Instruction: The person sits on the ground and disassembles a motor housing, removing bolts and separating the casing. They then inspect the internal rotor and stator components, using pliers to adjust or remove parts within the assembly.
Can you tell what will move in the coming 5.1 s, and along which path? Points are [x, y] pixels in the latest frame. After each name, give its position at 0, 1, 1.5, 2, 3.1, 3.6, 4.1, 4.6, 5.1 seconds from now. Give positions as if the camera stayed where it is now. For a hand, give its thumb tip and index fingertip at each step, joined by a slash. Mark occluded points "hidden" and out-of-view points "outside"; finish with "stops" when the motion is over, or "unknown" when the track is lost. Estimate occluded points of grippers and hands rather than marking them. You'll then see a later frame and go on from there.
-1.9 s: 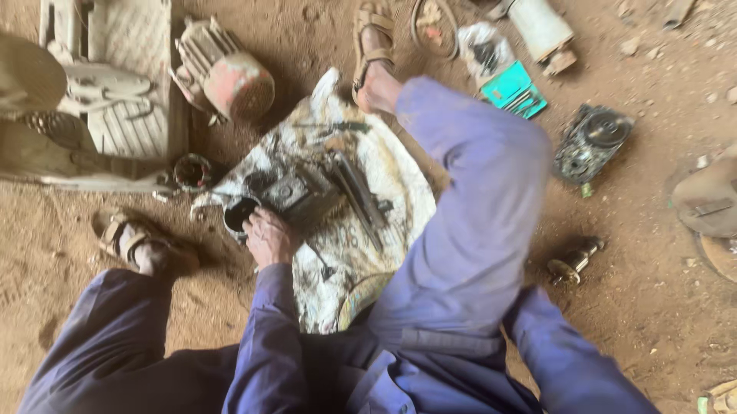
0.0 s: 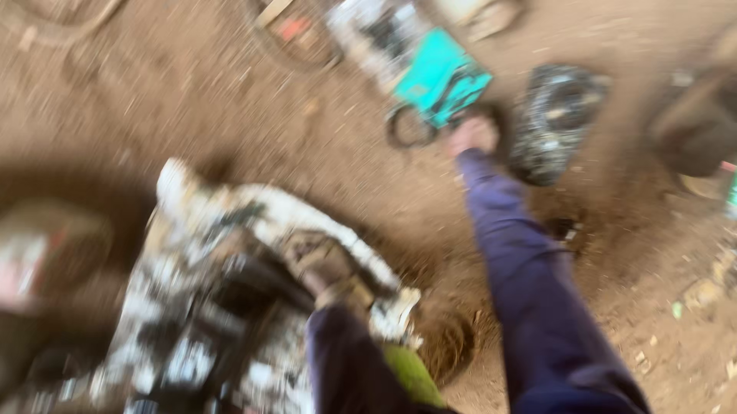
dark metal motor housing: [201, 345] [201, 345] [201, 345] [201, 345] [201, 345] [201, 345] [210, 336] [232, 289] [234, 286]
small hex key: hidden [354, 193] [369, 198] [339, 244] [459, 117] [297, 234] [112, 351] [199, 362] [196, 362]
left hand: [218, 373]/[145, 401] [210, 380]/[181, 383] [217, 353]/[211, 350] [213, 226]/[224, 237] [319, 275]/[318, 261] [259, 343]/[239, 321] outside [156, 352]/[150, 351] [170, 353]/[143, 352]
right hand: [449, 112]/[464, 100] [363, 194]/[359, 187] [362, 204]/[358, 196] [330, 244]/[323, 236] [448, 97]/[450, 117] [292, 241]/[284, 229] [152, 345]/[150, 336] [184, 371]/[190, 362] [186, 369]/[195, 363]

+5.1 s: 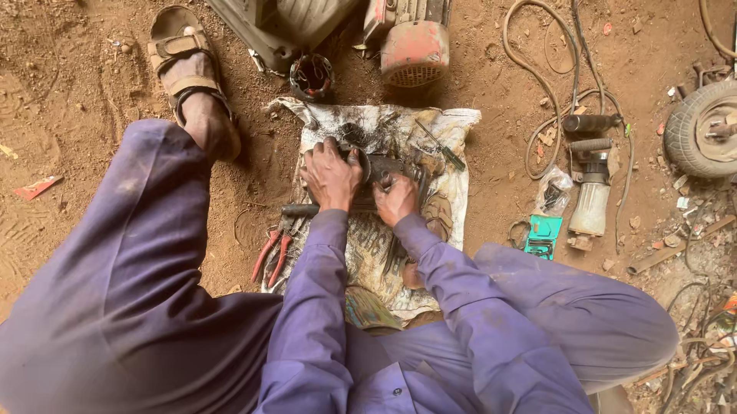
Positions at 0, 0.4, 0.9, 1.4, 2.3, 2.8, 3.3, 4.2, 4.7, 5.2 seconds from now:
dark metal motor housing: [366, 178] [368, 176] [373, 177] [376, 174] [379, 182] [380, 183] [380, 185] [362, 180] [348, 172] [343, 171]
small hex key: [385, 184] [381, 181] hidden hidden [413, 171] [418, 178] [420, 176] [422, 174] [417, 198] [407, 199]
left hand: [347, 157]/[326, 134] [353, 149]/[326, 131] [357, 155]/[331, 138] [358, 155]/[331, 137] [359, 152]/[333, 138] [355, 157]/[330, 139] [358, 152]/[331, 140] [331, 157]/[317, 144] [336, 174]/[292, 154] [333, 196]/[297, 152]
right hand: [374, 179]/[376, 183] [373, 178]/[378, 179] [374, 174]/[376, 172] [378, 176]/[384, 181] [401, 166]/[403, 161] [409, 173]/[416, 165] [408, 179]/[415, 187] [424, 172]/[425, 159] [413, 201]/[420, 192] [406, 202]/[407, 194]

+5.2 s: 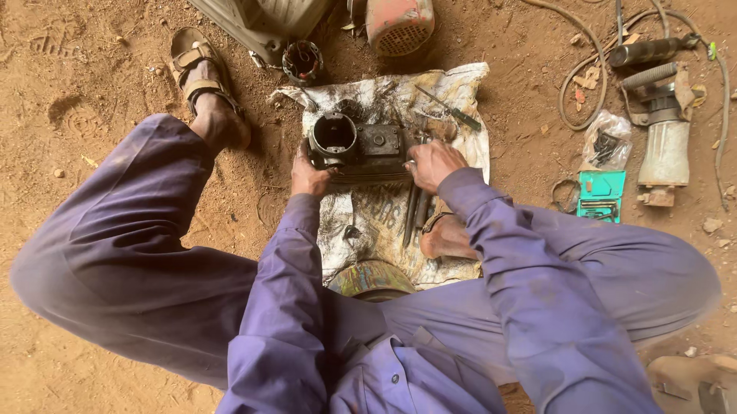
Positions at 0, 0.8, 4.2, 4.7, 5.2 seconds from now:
dark metal motor housing: [359, 152] [356, 153] [623, 362] stops
left hand: [340, 169]/[304, 133] [324, 173]/[305, 147] [537, 65]/[533, 65] unknown

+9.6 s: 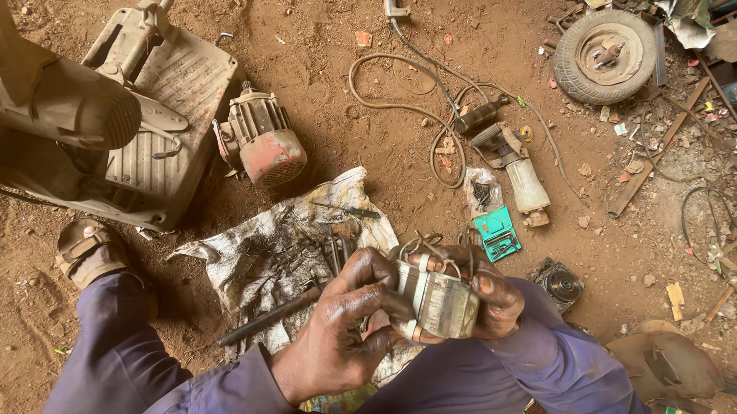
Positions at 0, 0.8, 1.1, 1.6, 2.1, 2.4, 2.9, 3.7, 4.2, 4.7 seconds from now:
stator with copper windings: [435, 299] [435, 308] [437, 307] [435, 311] [437, 316] [438, 317] [439, 315] [438, 312] [432, 287] [416, 273]
left hand: [402, 339]/[408, 317] [387, 343]/[401, 330] [396, 346]/[400, 323] [405, 354]/[402, 305] [410, 360]/[407, 296] [414, 362]/[405, 295] [413, 362]/[411, 303] [419, 360]/[404, 280] [416, 339]/[397, 269] [385, 291]/[385, 255]
right hand: [483, 282]/[423, 253] [482, 325]/[420, 253] [487, 323]/[426, 255] [492, 325]/[425, 252] [496, 322]/[428, 276] [497, 319]/[421, 276] [494, 316]/[423, 277] [491, 289]/[435, 253] [474, 252]/[432, 243] [452, 230]/[393, 235]

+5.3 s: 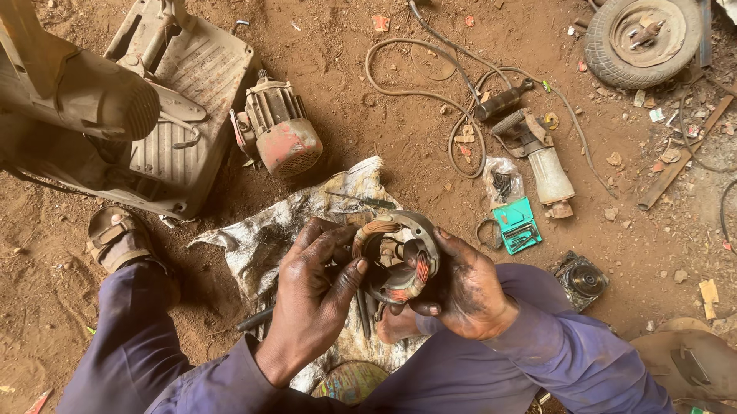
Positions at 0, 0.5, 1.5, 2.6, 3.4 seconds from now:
left hand: [362, 262]/[359, 229] [369, 271]/[366, 233] [359, 270]/[371, 240] [386, 286]/[366, 225] [380, 288]/[358, 217]
right hand: [444, 230]/[403, 230] [455, 231]/[412, 240] [456, 232]/[412, 237] [436, 233]/[402, 249] [417, 245]/[387, 263]

